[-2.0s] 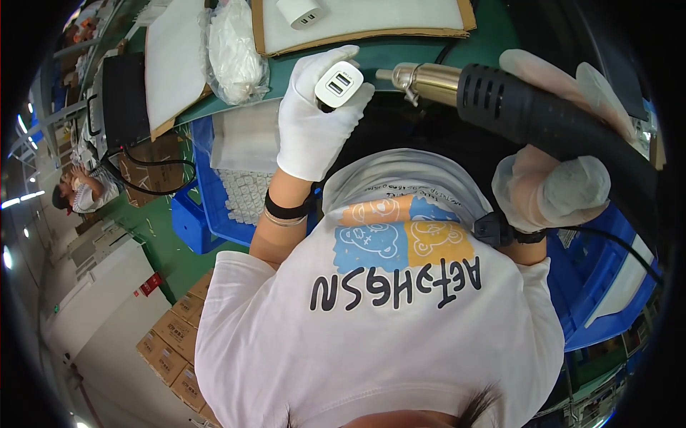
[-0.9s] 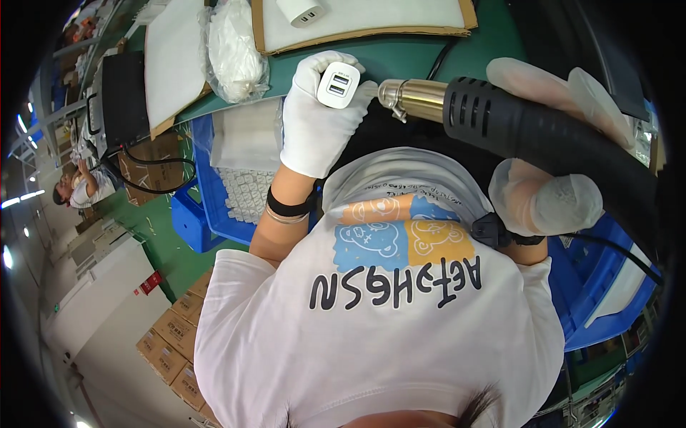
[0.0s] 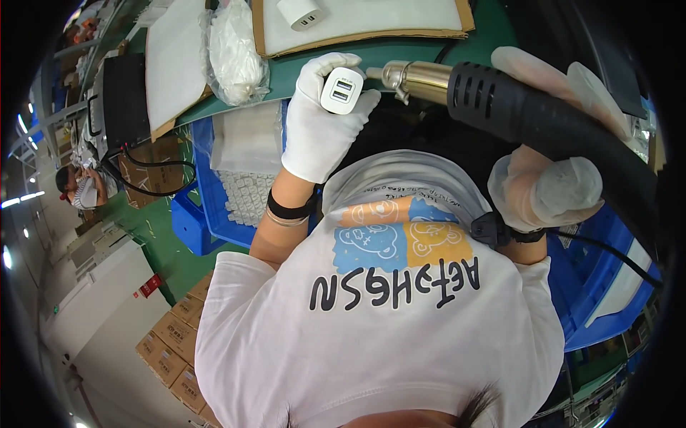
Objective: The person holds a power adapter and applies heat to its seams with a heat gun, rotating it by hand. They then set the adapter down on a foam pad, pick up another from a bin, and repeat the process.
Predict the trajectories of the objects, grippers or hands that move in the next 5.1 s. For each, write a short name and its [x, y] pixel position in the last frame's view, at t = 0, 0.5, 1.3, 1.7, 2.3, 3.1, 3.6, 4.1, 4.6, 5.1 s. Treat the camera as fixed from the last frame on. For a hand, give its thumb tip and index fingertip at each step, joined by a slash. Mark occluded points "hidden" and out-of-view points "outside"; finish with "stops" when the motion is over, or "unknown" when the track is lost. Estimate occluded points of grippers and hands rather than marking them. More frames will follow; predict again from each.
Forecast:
white dual-USB power adapter: [341, 91] [342, 88] [344, 83] [346, 83] [348, 82] [349, 82] [352, 79] [350, 79] stops
left hand: [376, 100]/[350, 62] [372, 102]/[352, 63] [362, 106]/[343, 57] [364, 105]/[345, 55] [365, 107]/[348, 55] [364, 106]/[349, 55] [373, 103]/[351, 51] stops
right hand: [579, 185]/[557, 42] [581, 215]/[570, 67] [583, 186]/[561, 45] [579, 176]/[555, 47] [581, 186]/[564, 55] [592, 153]/[563, 43] [587, 165]/[564, 52] [582, 175]/[565, 51] unknown

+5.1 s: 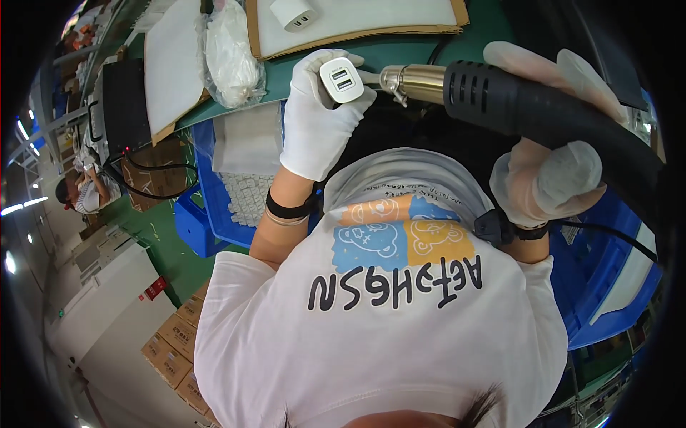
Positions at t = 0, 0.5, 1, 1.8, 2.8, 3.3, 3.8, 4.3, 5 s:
black heat gun with metal nozzle: [514, 105] [517, 92] [505, 105] [496, 110] [507, 99] [511, 104] [502, 113] [494, 119] [477, 118]
right hand: [568, 184]/[542, 42] [583, 156]/[560, 33] [566, 181]/[545, 38] [571, 172]/[539, 21] [567, 160]/[538, 28] [580, 155]/[542, 36] [562, 162]/[527, 37] [574, 172]/[552, 46] [555, 209]/[535, 33]

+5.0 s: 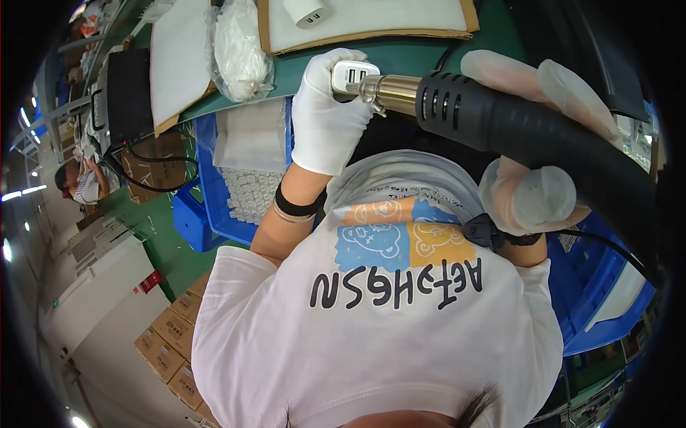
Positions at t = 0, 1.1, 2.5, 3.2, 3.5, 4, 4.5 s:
black heat gun with metal nozzle: [488, 120] [555, 125] [600, 122] [593, 115] [600, 124] [600, 122] [594, 120]
white dual-USB power adapter: [353, 77] [348, 65] [364, 41] [203, 41] [153, 17] outside outside
left hand: [366, 90]/[355, 56] [312, 47]/[368, 41] [353, 49]/[349, 30] [218, 57]/[180, 43] [162, 18]/[148, 12] outside outside
right hand: [560, 208]/[545, 43] [619, 213]/[585, 96] [654, 211]/[602, 108] [643, 201]/[620, 103] [640, 200]/[617, 104] [638, 210]/[619, 110] [635, 202]/[617, 115]

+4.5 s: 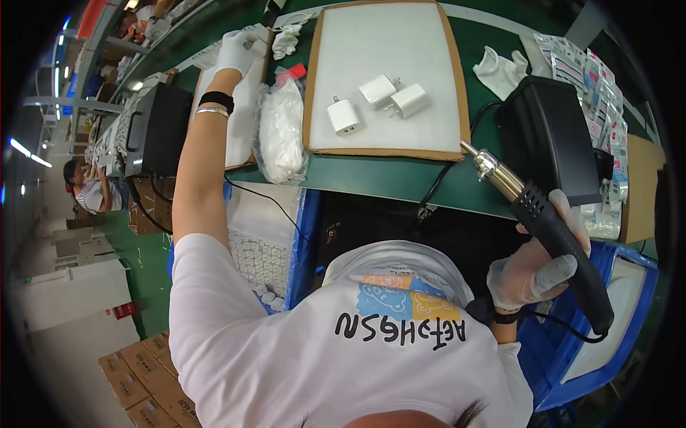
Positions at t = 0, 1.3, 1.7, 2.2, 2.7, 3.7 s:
black heat gun with metal nozzle: [543, 218] [552, 217] [542, 217] [538, 216] [542, 216] [508, 227]
white dual-USB power adapter: [343, 117] [343, 117] [344, 116] [347, 125] [373, 172] [387, 198]
left hand: [253, 46]/[254, 38] [297, 46]/[286, 33] [347, 130]/[336, 98] [339, 136]/[350, 106] [381, 199]/[370, 148] [390, 222]/[387, 174]
right hand: [572, 268]/[567, 207] [579, 277]/[578, 206] [573, 273]/[573, 207] [572, 274]/[563, 199] [562, 262]/[584, 207] [530, 264]/[552, 175]

